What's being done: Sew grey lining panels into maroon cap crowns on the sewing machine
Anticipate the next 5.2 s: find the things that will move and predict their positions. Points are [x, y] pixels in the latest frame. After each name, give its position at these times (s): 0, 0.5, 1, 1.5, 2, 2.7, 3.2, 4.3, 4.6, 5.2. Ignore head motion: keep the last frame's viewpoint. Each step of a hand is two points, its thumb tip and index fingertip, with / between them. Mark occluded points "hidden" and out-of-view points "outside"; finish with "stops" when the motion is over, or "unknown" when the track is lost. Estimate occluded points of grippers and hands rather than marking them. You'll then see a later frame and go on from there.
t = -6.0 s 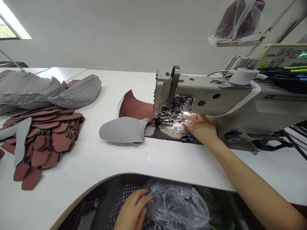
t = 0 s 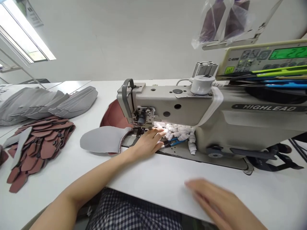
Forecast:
blue thread snips: [175, 142] [169, 148] [192, 159] [195, 162] stops
maroon crown with grey mesh flap: [110, 130] [110, 130] [110, 130] [110, 130] [114, 133] [123, 134] [121, 132] [118, 132] stops
white label strip: hidden hidden [180, 156] [134, 160] [147, 152] [146, 151] [144, 147] [136, 143] stops
left hand: [161, 142]/[166, 134] [159, 144]/[162, 141] [149, 147]/[153, 142] [130, 164]/[133, 147] [126, 135]/[130, 127] [138, 141]/[139, 137] [133, 157]/[138, 137] [118, 146]/[130, 142] [118, 143]/[129, 143] [120, 144]/[130, 146]

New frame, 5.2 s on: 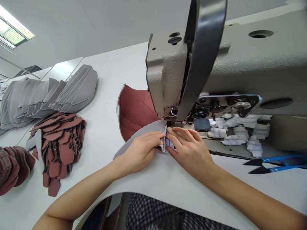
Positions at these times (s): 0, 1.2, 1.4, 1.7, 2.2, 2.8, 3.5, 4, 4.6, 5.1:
maroon crown with grey mesh flap: [140, 128] [140, 127] [138, 128] [138, 128] [139, 128] [143, 122] [143, 121] [142, 118] stops
white label strip: [168, 139] [169, 139] [166, 137] [165, 139] [164, 140] [170, 134] [169, 134] [169, 132] stops
left hand: [149, 146]/[163, 147] [162, 163]/[164, 152] [164, 160]/[162, 152] [161, 152]/[165, 140] [163, 157]/[165, 136] [168, 144]/[169, 129] [168, 144]/[168, 130] [171, 154]/[167, 141] [157, 137]/[160, 138] [161, 143]/[164, 145]
right hand: [168, 142]/[167, 136] [182, 150]/[171, 144] [177, 150]/[167, 142] [175, 149]/[165, 143] [174, 149]/[163, 143] [178, 138]/[169, 132] [178, 139]/[168, 132] [182, 135]/[173, 130] [172, 140]/[174, 136] [174, 136]/[172, 140]

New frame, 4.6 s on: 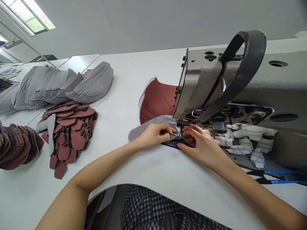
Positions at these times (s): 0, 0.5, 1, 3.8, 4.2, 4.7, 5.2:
blue thread snips: [272, 176] [272, 176] [272, 176] [188, 161] [167, 158] [174, 159] [164, 149]
maroon crown with grey mesh flap: [156, 117] [156, 115] [157, 117] [125, 157] [127, 159] [129, 156] [128, 156]
white label strip: [178, 131] [179, 132] [178, 132] [147, 166] [150, 172] [152, 169] [151, 167]
left hand: [167, 136]/[170, 137] [170, 142]/[173, 145] [170, 147]/[179, 137] [139, 148]/[134, 148] [139, 153]/[138, 151] [154, 145]/[155, 142] [145, 146]/[147, 149]
right hand: [181, 141]/[183, 139] [184, 138]/[180, 141] [186, 144]/[176, 142] [186, 170]/[177, 154] [156, 160]/[158, 157] [165, 161]/[168, 157] [158, 152]/[164, 151]

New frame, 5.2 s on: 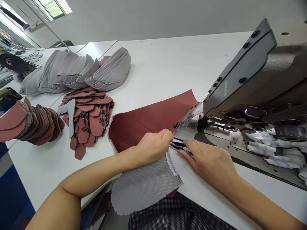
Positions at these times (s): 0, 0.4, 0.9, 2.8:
blue thread snips: [185, 147] [183, 146] [188, 150] [213, 160]
maroon crown with grey mesh flap: [146, 148] [146, 149] [143, 154] [125, 174]
white label strip: [171, 164] [171, 162] [165, 172] [135, 171]
left hand: [165, 140]/[166, 144] [164, 140]/[172, 141] [162, 135]/[170, 137] [124, 194]/[138, 181]
right hand: [183, 149]/[188, 149] [180, 148]/[187, 151] [180, 151]/[184, 144] [213, 168]/[207, 153]

